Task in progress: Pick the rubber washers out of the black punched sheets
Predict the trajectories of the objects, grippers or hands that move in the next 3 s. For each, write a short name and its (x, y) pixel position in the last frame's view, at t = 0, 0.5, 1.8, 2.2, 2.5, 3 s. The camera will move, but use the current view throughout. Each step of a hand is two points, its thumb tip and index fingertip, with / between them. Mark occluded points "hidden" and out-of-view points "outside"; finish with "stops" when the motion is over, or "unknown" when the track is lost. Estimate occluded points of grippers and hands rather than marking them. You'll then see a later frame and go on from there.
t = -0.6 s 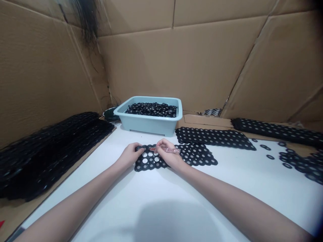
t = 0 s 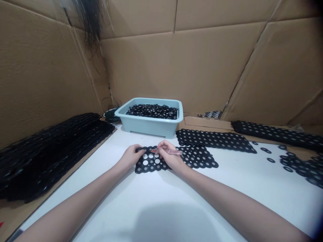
pink craft knife: (166, 152) (163, 156) (163, 158) (165, 155) (165, 154) (164, 160)
right hand: (159, 147)/(159, 148) (155, 152)/(153, 153) (156, 152)/(157, 158) (157, 149)/(158, 156) (157, 149)/(158, 156) (154, 153)/(155, 157)

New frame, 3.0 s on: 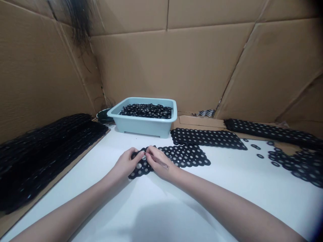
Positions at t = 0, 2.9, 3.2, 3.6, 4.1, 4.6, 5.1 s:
pink craft knife: (157, 161) (156, 161) (156, 161) (157, 156) (160, 153) (162, 150) (164, 149)
right hand: (148, 154)/(149, 158) (148, 157)/(149, 161) (147, 158)/(150, 162) (149, 153)/(151, 158) (153, 150)/(153, 154) (154, 146)/(149, 149) (155, 145)/(151, 148)

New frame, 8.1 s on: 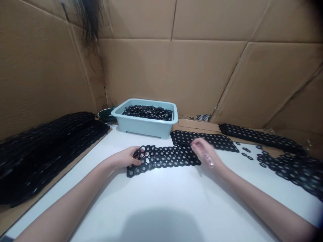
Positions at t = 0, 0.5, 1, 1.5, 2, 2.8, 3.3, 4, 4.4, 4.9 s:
pink craft knife: (205, 155) (169, 160) (166, 161) (165, 161) (164, 160) (162, 168) (159, 177) (162, 169) stops
left hand: (143, 163)/(145, 154) (143, 156)/(144, 150) (145, 157)/(143, 152) (143, 155)/(144, 152) (144, 154)/(144, 154) (144, 155)/(143, 157) (145, 157)/(144, 158) (146, 155)/(147, 153) (148, 153)/(146, 152) (144, 155)/(146, 152)
right hand: (194, 145)/(194, 147) (154, 156)/(152, 162) (152, 159)/(151, 160) (151, 160)/(149, 160) (152, 157)/(154, 164) (151, 168)/(151, 171) (149, 174)/(148, 175) (151, 170)/(151, 172) (153, 166)/(153, 170) (153, 167)/(152, 171)

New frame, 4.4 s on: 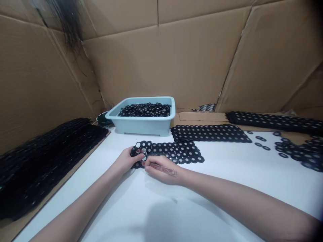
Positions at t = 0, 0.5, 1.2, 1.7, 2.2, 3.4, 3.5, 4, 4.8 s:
black punched rubber sheet: (167, 153) (167, 154) (165, 154) (163, 154) (162, 155) stops
pink craft knife: (159, 168) (160, 169) (159, 167) (158, 163) (161, 160) stops
left hand: (144, 155)/(144, 153) (141, 156)/(144, 153) (140, 158)/(144, 154) stops
right hand: (149, 169)/(149, 173) (149, 169)/(149, 174) (148, 169)/(148, 173) (148, 162)/(145, 168) (150, 158)/(146, 163) (150, 158)/(149, 159) stops

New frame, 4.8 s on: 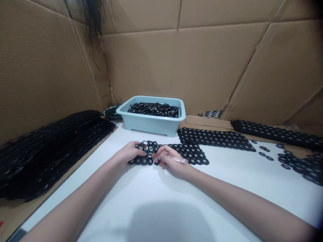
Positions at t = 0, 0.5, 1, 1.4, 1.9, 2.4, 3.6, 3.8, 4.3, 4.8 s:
black punched rubber sheet: (170, 153) (170, 154) (171, 154) (173, 154) (174, 154) (174, 154) (175, 154) (175, 153) (178, 152) (175, 154)
pink craft knife: (170, 158) (170, 158) (168, 160) (166, 162) (171, 158) (168, 162) (174, 158) (174, 157) (172, 161) (176, 157)
left hand: (148, 154)/(147, 148) (146, 154)/(146, 147) (148, 154)/(146, 148) (147, 155)/(147, 149) (146, 159)/(148, 148) (146, 161)/(148, 151) (150, 164)/(150, 160) (149, 161)/(150, 159) (157, 164)/(156, 157) (152, 163)/(152, 156)
right hand: (160, 155)/(158, 156) (161, 154)/(160, 155) (161, 155)/(158, 157) (160, 158)/(156, 157) (162, 156)/(160, 157) (161, 162)/(158, 163) (163, 155)/(166, 159) (163, 154)/(165, 159) (161, 158)/(163, 161) (164, 153)/(168, 157)

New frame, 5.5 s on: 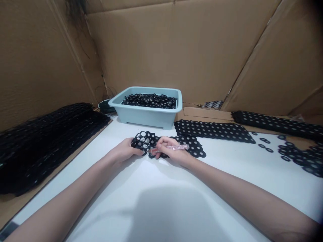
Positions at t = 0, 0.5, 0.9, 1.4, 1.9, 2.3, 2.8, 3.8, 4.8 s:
pink craft knife: (170, 148) (168, 150) (165, 156) (164, 155) (166, 154) (166, 155) (166, 156) (165, 151) (159, 143)
left hand: (144, 152)/(144, 146) (145, 152)/(144, 147) (150, 151)/(147, 148) (145, 151)/(143, 146) (142, 151)/(143, 146) (144, 141)/(140, 142) (134, 135)/(135, 129) (145, 142)/(146, 135) (143, 141)/(144, 140)
right hand: (157, 145)/(159, 148) (156, 147)/(157, 149) (154, 151)/(154, 153) (155, 149)/(154, 152) (156, 148)/(154, 150) (154, 149)/(153, 152) (153, 151)/(152, 155) (152, 152)/(153, 146) (157, 144)/(151, 143)

